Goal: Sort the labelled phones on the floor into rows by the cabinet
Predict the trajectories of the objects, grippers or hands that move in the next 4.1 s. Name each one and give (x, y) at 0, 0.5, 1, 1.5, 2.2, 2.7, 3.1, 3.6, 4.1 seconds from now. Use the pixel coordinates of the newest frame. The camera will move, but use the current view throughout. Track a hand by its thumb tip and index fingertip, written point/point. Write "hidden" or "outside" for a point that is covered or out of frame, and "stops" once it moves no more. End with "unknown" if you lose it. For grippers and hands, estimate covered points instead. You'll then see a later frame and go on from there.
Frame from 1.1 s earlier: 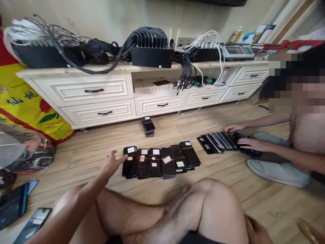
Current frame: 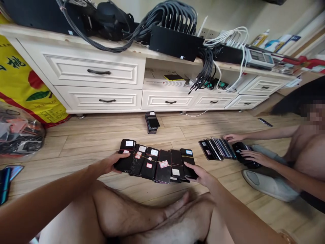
row of rubber-banded phone bundles: (155, 163) (134, 157) (107, 141) (102, 128) (102, 127) (102, 126) (99, 124) (96, 124) (96, 124)
left hand: (130, 153)/(129, 156) (106, 145)/(107, 146) (75, 134)/(77, 137) (71, 122)/(71, 126) (83, 141)/(80, 141) (87, 127)/(88, 128) unknown
right hand: (184, 162)/(184, 166) (162, 157)/(163, 160) (132, 136)/(134, 137) (124, 122)/(126, 123) (119, 138)/(118, 141) (99, 143)/(98, 137) (114, 143)/(112, 138) (137, 130)/(135, 131) unknown

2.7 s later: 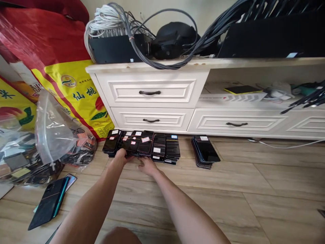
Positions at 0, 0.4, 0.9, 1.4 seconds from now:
right hand: (137, 168)/(137, 159) (153, 173)/(151, 165) (184, 160)/(178, 160) unknown

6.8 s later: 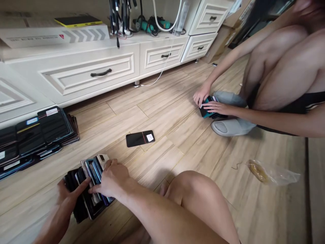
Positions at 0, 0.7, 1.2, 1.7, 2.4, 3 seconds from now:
bunch of assorted coloured phones: (90, 187) (90, 188) (90, 187) (90, 187) (110, 176) (121, 171)
black phone with rubber band and white label: (140, 138) (140, 138) (140, 138) (140, 138) (139, 134) (93, 169)

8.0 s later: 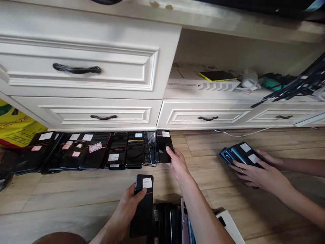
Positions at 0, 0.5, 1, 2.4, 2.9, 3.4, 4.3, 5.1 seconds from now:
black phone with rubber band and white label: (143, 205) (140, 203) (141, 203) (147, 196) (148, 195) (144, 199) (137, 197) (134, 193)
black phone with white label and red band: (164, 146) (169, 149) (164, 152) (202, 160) (204, 163) (207, 162) stops
black phone with white and pink labels: hidden hidden hidden (151, 146) (151, 146) (154, 146) (183, 177) (199, 180)
black phone with white label: hidden hidden hidden hidden hidden hidden (166, 175) (172, 168)
left hand: (150, 187)/(150, 183) (145, 186)/(145, 180) (149, 188)/(147, 184) (147, 183)/(143, 179) (150, 183)/(149, 181) (147, 185)/(147, 183) (134, 188)/(135, 177) (174, 189)/(178, 180)
right hand: (166, 147)/(166, 148) (171, 149)/(167, 150) (172, 150)/(166, 151) (205, 161)/(205, 161) (200, 163)/(201, 157) (149, 150)/(154, 151) (183, 183)/(182, 179) (197, 182)/(196, 182)

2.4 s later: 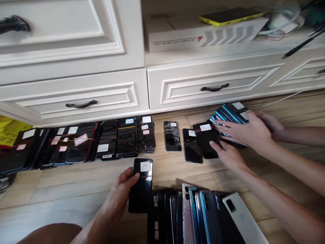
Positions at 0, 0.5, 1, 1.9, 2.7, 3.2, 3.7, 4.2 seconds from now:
black phone with rubber band and white label: (142, 184) (140, 185) (136, 188) (134, 184) (131, 181) stops
black phone with white and pink labels: (146, 131) (146, 131) (148, 131) (182, 162) (202, 163) (206, 162) (217, 161) (223, 164)
black phone with white label: hidden hidden hidden (164, 160) (171, 152) stops
left hand: (141, 172)/(139, 167) (141, 172)/(144, 169) (139, 175)/(142, 171) (131, 176)/(132, 165) (172, 175)/(177, 165) (174, 178)/(183, 169) (173, 182)/(185, 171) (172, 182)/(185, 172)
right hand: (210, 141)/(210, 142) (204, 145)/(205, 137) (143, 137)/(149, 136) (181, 168)/(181, 164) (200, 166)/(198, 166) (205, 162)/(198, 162) (214, 168)/(210, 162) (220, 171)/(216, 163)

